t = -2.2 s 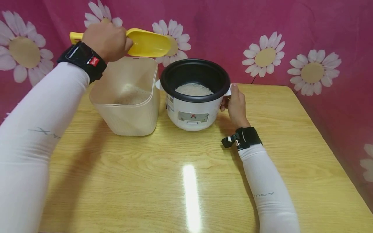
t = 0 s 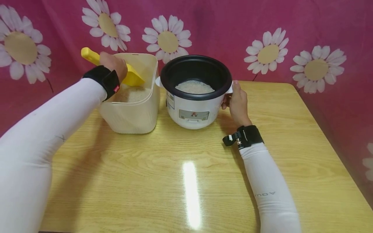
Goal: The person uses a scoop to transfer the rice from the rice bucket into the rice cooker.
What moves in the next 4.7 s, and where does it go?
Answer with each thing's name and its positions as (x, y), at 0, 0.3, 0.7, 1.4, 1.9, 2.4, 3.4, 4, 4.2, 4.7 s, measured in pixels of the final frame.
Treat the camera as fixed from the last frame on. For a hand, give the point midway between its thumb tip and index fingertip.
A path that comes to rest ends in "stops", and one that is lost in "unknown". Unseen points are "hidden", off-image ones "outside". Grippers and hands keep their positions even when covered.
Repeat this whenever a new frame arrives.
yellow plastic scoop: (130, 76) (130, 79) (131, 81) (128, 83) (126, 86) (124, 89) (124, 92) stops
left hand: (121, 77) (122, 79) (125, 81) (123, 82) (123, 84) (121, 86) (121, 91) stops

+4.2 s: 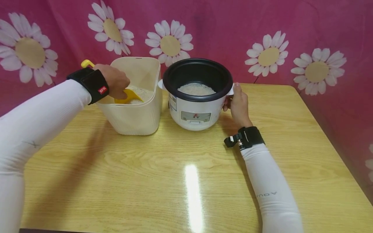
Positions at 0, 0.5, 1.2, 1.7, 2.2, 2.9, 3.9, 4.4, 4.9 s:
left hand: (125, 95) (125, 94) (126, 95) (130, 98) (130, 100) (130, 102) (129, 102) (129, 101) (124, 101)

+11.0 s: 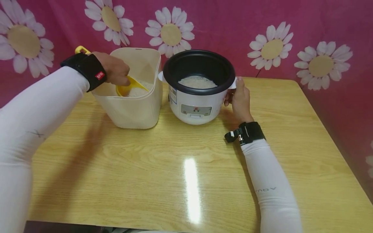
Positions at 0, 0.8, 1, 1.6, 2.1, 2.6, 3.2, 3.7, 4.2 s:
yellow plastic scoop: (127, 85) (123, 81) (121, 80) (120, 79) (116, 77) (114, 75) (112, 70) (121, 61) hidden
left hand: (126, 87) (121, 82) (119, 81) (116, 82) (113, 79) (108, 76) (107, 73) (115, 67) unknown

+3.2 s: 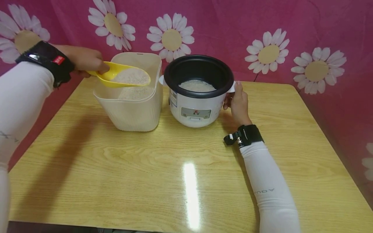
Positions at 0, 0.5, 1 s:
yellow plastic scoop: (115, 73) (123, 65) hidden
left hand: (109, 76) (118, 71) unknown

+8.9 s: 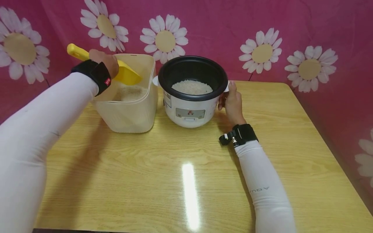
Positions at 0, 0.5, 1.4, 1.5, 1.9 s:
yellow plastic scoop: (122, 71) (124, 73) (126, 76) (126, 76) (127, 80)

